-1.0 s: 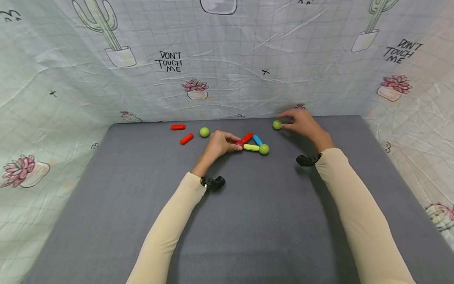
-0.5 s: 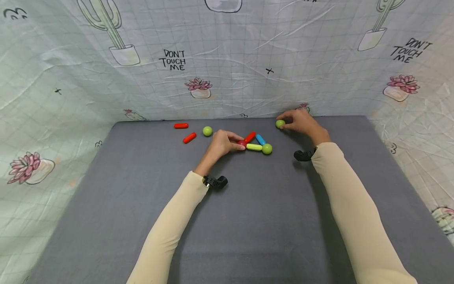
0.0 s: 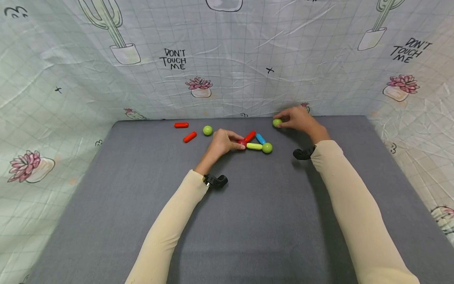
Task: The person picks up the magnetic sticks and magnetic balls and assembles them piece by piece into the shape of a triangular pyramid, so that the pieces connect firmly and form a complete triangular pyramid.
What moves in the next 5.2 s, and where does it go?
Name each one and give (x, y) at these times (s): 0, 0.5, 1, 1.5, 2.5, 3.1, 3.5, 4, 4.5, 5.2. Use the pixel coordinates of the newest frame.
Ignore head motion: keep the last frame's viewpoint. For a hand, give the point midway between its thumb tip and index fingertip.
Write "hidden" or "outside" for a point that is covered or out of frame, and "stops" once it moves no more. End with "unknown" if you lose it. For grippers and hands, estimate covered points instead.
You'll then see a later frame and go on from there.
green magnetic ball: (277, 123) (263, 127) (258, 129) (256, 130) stops
left hand: (243, 144) (243, 144) (243, 144) (243, 143) (243, 143) (243, 143) (243, 143) (244, 144) (241, 140) (188, 129)
right hand: (275, 122) (261, 127) (255, 130) (252, 132) (254, 128) (255, 128) (266, 134) (267, 145) stops

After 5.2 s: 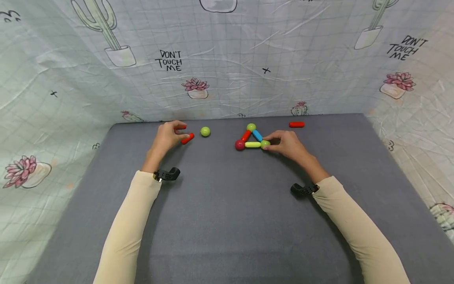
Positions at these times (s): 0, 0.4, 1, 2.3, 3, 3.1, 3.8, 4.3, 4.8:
red magnetic stick: (187, 138) (189, 137) (194, 124) (224, 121) (240, 124) (243, 124) (253, 124) stops
left hand: (186, 130) (189, 135) (194, 124) (224, 122) (240, 125) (243, 125) (252, 123) stops

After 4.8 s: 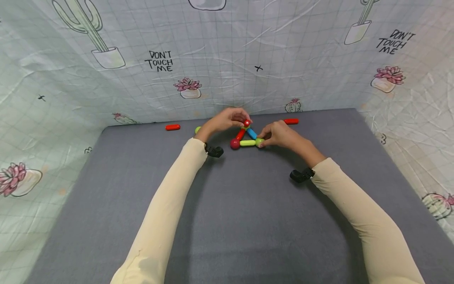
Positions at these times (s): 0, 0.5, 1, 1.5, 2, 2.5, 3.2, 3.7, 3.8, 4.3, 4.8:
green magnetic ball: (245, 127) (242, 129) (238, 131) stops
red magnetic stick: (291, 121) (291, 121) (291, 121) (290, 122) (288, 122) (287, 123) (283, 120) (280, 119) (278, 119) (270, 120) (264, 121)
left hand: (245, 123) (242, 126) (238, 130) stops
right hand: (257, 143) (258, 143) (265, 132) (289, 121) (289, 122) (288, 122) (283, 120) (278, 120) (276, 120) (268, 121) (264, 121)

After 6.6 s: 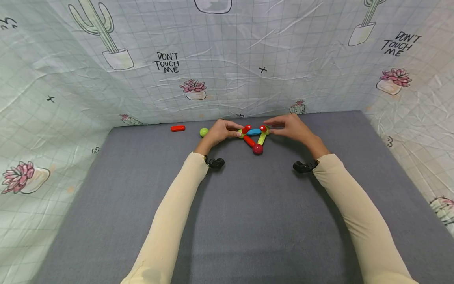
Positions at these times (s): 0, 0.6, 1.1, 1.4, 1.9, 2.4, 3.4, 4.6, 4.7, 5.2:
red magnetic stick: (178, 128) (178, 128) (178, 128) (179, 128) (179, 127) (179, 128) (208, 128) (252, 133) (254, 134) (257, 137)
left hand: (241, 132) (241, 132) (233, 122) (208, 118) (183, 126) (180, 128) (209, 125) (253, 131) (255, 132) (258, 135)

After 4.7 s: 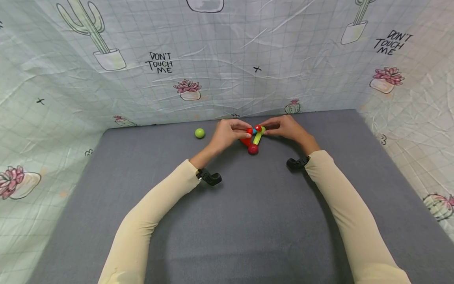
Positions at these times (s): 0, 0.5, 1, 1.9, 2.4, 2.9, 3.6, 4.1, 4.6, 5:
green magnetic ball: (199, 133) (199, 133) (199, 133) (199, 133) (199, 133) (199, 133) (200, 133) (204, 130) (228, 117) (240, 116)
left hand: (250, 132) (253, 135) (253, 135) (233, 129) (236, 130) (231, 126) (200, 130) (204, 130) (228, 117) (240, 116)

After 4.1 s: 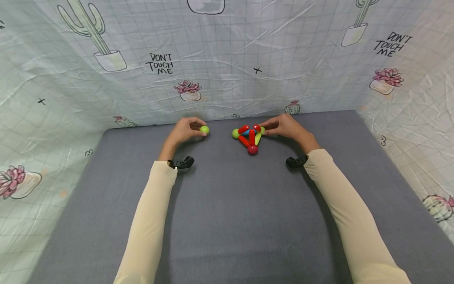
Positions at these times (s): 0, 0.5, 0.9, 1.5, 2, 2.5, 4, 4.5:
green magnetic ball: (204, 130) (229, 118) (241, 117) (249, 119) (252, 122) (252, 125) (248, 124) (243, 122)
red magnetic stick: (252, 137) (252, 137) (252, 137) (252, 137) (252, 137) (252, 137) (248, 137) (238, 133)
left hand: (205, 130) (228, 118) (240, 117) (249, 119) (252, 122) (252, 124) (237, 125) (234, 140)

